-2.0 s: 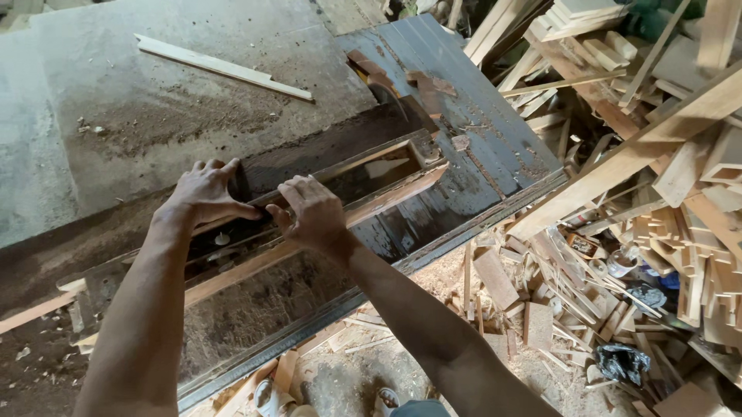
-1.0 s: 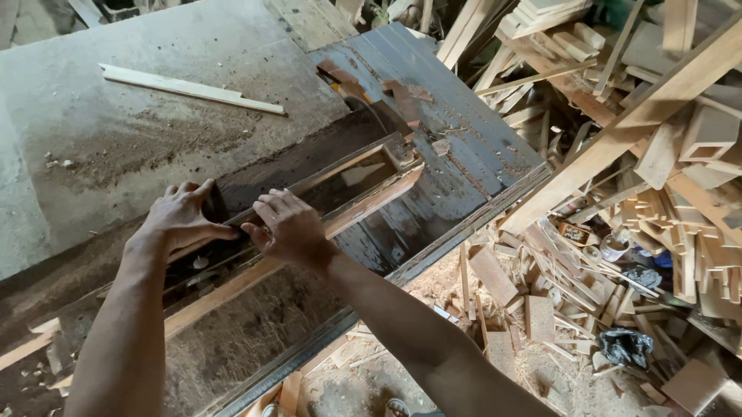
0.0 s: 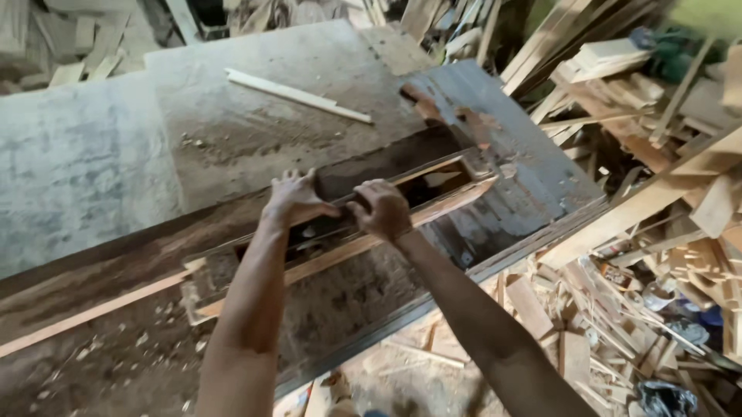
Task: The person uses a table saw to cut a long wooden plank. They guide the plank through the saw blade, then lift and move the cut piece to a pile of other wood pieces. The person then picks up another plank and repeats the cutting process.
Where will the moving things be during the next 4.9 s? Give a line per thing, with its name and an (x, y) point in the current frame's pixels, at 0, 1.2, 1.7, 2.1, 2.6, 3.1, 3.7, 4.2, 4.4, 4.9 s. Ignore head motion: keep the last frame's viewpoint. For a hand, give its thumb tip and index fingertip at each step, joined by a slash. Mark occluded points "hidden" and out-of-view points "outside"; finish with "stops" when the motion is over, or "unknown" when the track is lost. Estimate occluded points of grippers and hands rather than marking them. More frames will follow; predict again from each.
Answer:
long dark wooden plank: (215, 229) (195, 310) (205, 323) (184, 298) (155, 280) (164, 253) (146, 214) (141, 218) stops
thin pale wooden stick: (299, 96) (299, 96) (299, 96) (308, 117) (274, 111) (209, 100) (154, 165) (147, 174) (151, 174) (155, 172)
sliding saw tabletop with wooden fence: (220, 180) (237, 228) (216, 240) stops
left hand: (344, 215)/(317, 177) (344, 260)/(307, 201) (216, 258)/(203, 293) (165, 238)/(141, 278) (169, 312)/(140, 241) (172, 286)/(151, 216) (175, 229)/(138, 173) (131, 262)/(116, 272) (115, 256)/(114, 267) (116, 249)/(133, 252)
right hand: (350, 205)/(356, 188) (366, 205)/(371, 205) (341, 163)/(343, 145) (345, 152)/(345, 129) (311, 114)/(309, 106) (305, 138)/(301, 140) (247, 223)/(252, 221) (235, 226)/(243, 224) stops

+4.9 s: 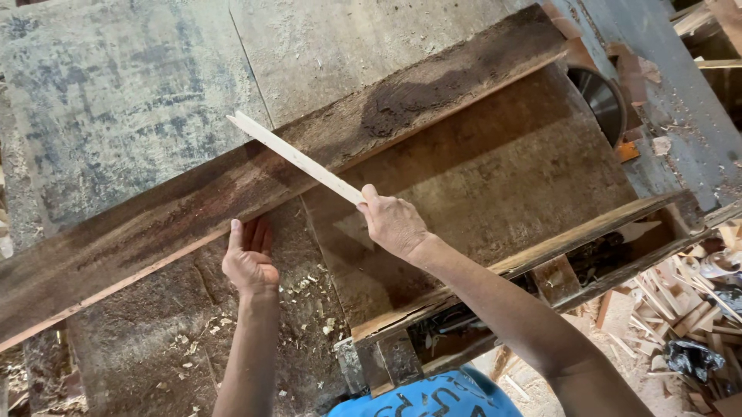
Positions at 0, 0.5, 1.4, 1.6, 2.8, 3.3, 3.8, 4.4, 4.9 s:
long dark wooden plank: (249, 182) (250, 181) (250, 179) (251, 179) (256, 176) (261, 173) (276, 169) (272, 168) (259, 171)
thin pale wooden stick: (333, 182) (334, 182) (334, 181) (346, 203) (452, 120) (409, 146) (528, 93) (477, 110) (457, 104)
left hand: (232, 223)/(243, 221) (238, 221)/(249, 219) (252, 197)/(260, 202) (213, 228)/(247, 216) (263, 192)/(265, 209) (263, 199)/(260, 216) (262, 199)/(267, 212) stops
right hand: (361, 209)/(368, 205) (361, 208)/(368, 206) (369, 208)/(373, 207) (384, 216)/(389, 215) (459, 146)/(463, 158) (422, 173)/(423, 180) (522, 108)/(517, 119) (480, 125)/(475, 144) (456, 128)/(455, 136)

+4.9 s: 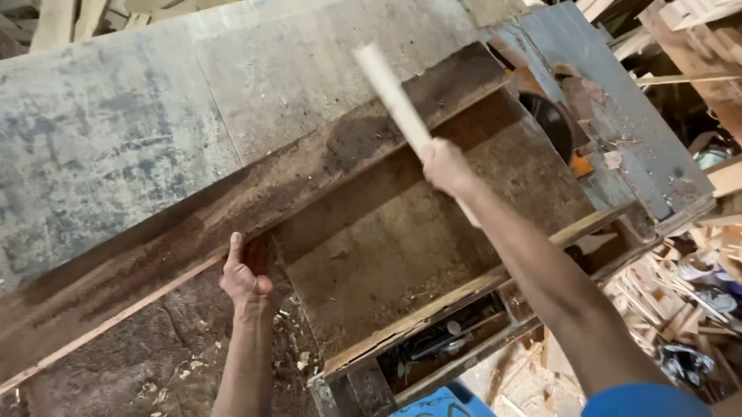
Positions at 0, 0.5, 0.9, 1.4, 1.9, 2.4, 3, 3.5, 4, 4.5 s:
long dark wooden plank: (230, 208) (227, 209) (224, 218) (226, 215) (218, 215) (213, 219) (214, 219) stops
thin pale wooden stick: (417, 134) (380, 147) (385, 149) (421, 136) (277, 225) (277, 215) (270, 226) (292, 217) (298, 214) (316, 206)
left hand: (236, 234)/(243, 244) (235, 237)/(237, 249) (241, 232)/(239, 240) (242, 230)/(238, 240) (200, 269)/(238, 247) (181, 276)/(232, 241) (188, 273)/(231, 259) (192, 252)/(227, 245) (195, 253)/(229, 248) (197, 255)/(232, 245)
right hand: (422, 155)/(422, 162) (392, 165)/(402, 180) (413, 180)/(408, 175) (425, 160)/(427, 167) (305, 239)/(317, 240) (314, 246)/(312, 242) (295, 244)/(308, 241) (317, 232)/(325, 223) (318, 227)/(325, 226) (334, 222)/(342, 221)

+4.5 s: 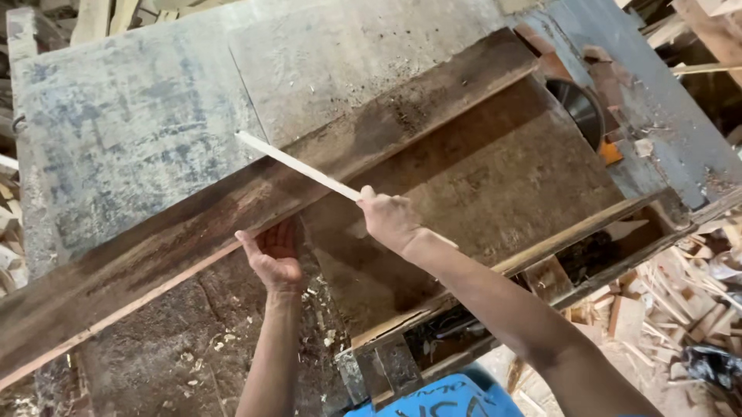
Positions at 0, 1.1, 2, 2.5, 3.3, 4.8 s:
long dark wooden plank: (253, 199) (255, 195) (261, 189) (260, 195) (268, 193) (257, 190)
thin pale wooden stick: (343, 189) (385, 163) (455, 127) (490, 131) (463, 137) (485, 115)
left hand: (233, 232)/(264, 224) (252, 215)/(261, 221) (255, 218)/(269, 221) (256, 226)/(268, 230) (253, 231)/(266, 234) (268, 204)/(218, 198)
right hand: (361, 204)/(368, 204) (416, 189)/(423, 186) (472, 145)/(483, 151) (492, 148)/(488, 159) (471, 151)/(469, 155) (489, 153)/(484, 163)

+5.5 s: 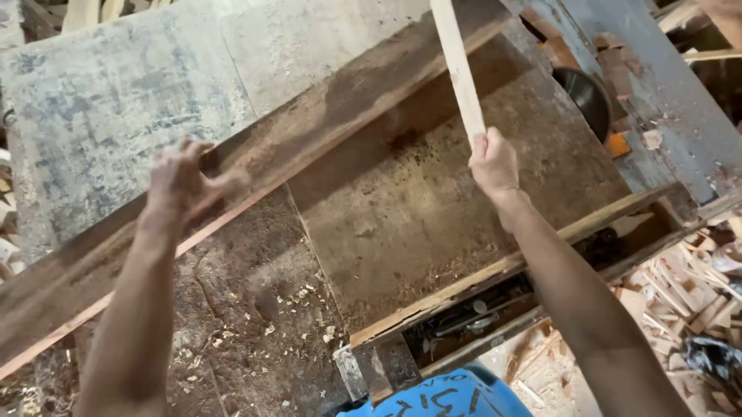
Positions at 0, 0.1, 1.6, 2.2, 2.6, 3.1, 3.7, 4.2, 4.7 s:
thin pale wooden stick: (468, 102) (448, 101) (497, 69) (443, 70) (318, 161) (445, 108) (320, 169) (285, 194) (410, 124)
left hand: (247, 181)/(210, 149) (254, 203)/(207, 145) (251, 218)/(198, 163) (247, 214)/(198, 163) (253, 212)/(188, 161) (164, 219)/(110, 192) (188, 252)/(141, 248) (254, 241)/(215, 228) (168, 286)/(148, 287)
right hand: (469, 137)/(474, 150) (460, 133)/(468, 140) (500, 98)/(502, 99) (460, 84)/(459, 88) (336, 178)/(345, 186) (452, 124)/(454, 142) (350, 200)/(350, 198) (312, 211)/(325, 210) (424, 142)/(424, 159)

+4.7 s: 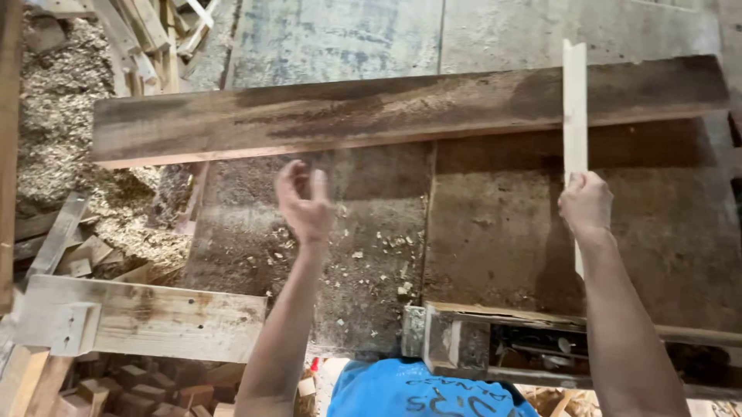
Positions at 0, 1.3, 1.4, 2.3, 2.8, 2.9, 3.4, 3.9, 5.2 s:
long dark wooden plank: (400, 111) (402, 123) (407, 127) (479, 149) (479, 149) (477, 150) (478, 148) (472, 140) (469, 142)
thin pale wooden stick: (576, 153) (586, 150) (589, 144) (531, 155) (527, 156) (526, 164) (496, 158) (512, 148) (505, 144)
left hand: (316, 172)/(302, 163) (247, 166)/(252, 183) (261, 176)/(258, 199) (415, 251)/(407, 245) (340, 254)/(289, 246) (337, 253)/(287, 248) (421, 250)/(406, 208) (405, 225)/(416, 200) (409, 243)/(410, 212)
right hand: (579, 176)/(567, 191) (589, 169)/(576, 184) (591, 163)/(580, 173) (539, 184)/(538, 194) (536, 179)/(529, 198) (535, 190)/(523, 200) (504, 187)/(495, 205) (521, 172)/(518, 184) (512, 169)/(521, 178)

